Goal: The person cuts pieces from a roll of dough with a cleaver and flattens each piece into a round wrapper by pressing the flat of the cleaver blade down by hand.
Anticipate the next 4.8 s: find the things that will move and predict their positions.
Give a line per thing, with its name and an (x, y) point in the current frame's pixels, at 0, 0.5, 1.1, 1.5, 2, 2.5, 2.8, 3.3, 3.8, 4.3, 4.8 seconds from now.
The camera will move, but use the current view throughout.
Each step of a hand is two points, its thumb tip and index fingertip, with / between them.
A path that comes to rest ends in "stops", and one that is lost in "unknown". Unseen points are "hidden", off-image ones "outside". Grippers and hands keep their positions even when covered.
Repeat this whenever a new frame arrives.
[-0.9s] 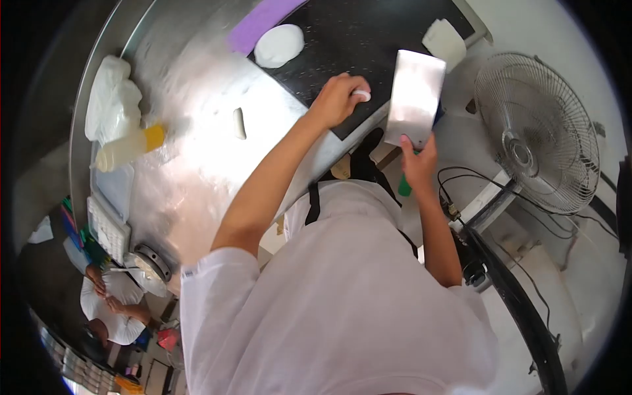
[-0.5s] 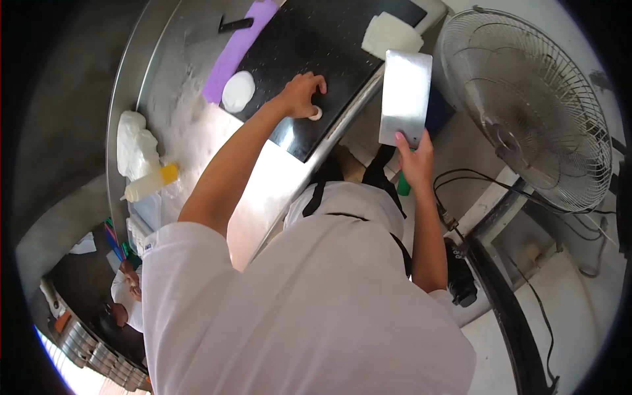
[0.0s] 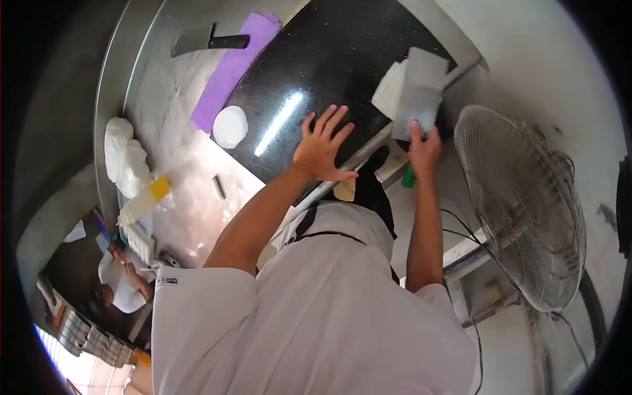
steel cleaver with green handle: (419, 102) (411, 153) (318, 184) (323, 153) (323, 155) (327, 147) (321, 172) (328, 165) (336, 155) (342, 147) (353, 141)
left hand: (354, 173)/(349, 126) (357, 153)/(352, 114) (333, 156)/(320, 115) (344, 149)/(349, 103) (344, 160)/(363, 121) (350, 155)/(371, 112) (342, 181)/(369, 148) (353, 171)/(371, 127) (354, 157)/(364, 107) (361, 149)/(368, 98) (373, 139)/(385, 91)
right hand: (412, 123)/(416, 130) (397, 172)/(398, 181) (325, 200)/(341, 191) (329, 185)/(354, 166) (323, 186)/(350, 169) (328, 181)/(355, 162) (323, 199)/(350, 179) (337, 195)/(359, 172) (345, 187)/(366, 160) (351, 181)/(372, 150) (362, 170)/(381, 145)

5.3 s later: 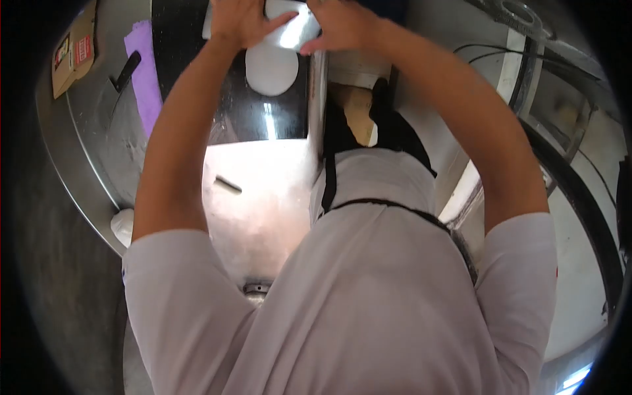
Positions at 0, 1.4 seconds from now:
steel cleaver with green handle: (276, 22) (327, 23)
small piece of white dough: (272, 68) (248, 85)
left hand: (296, 17)/outside (244, 77)/(241, 66)
right hand: (304, 61)/(314, 22) (338, 64)/(345, 45)

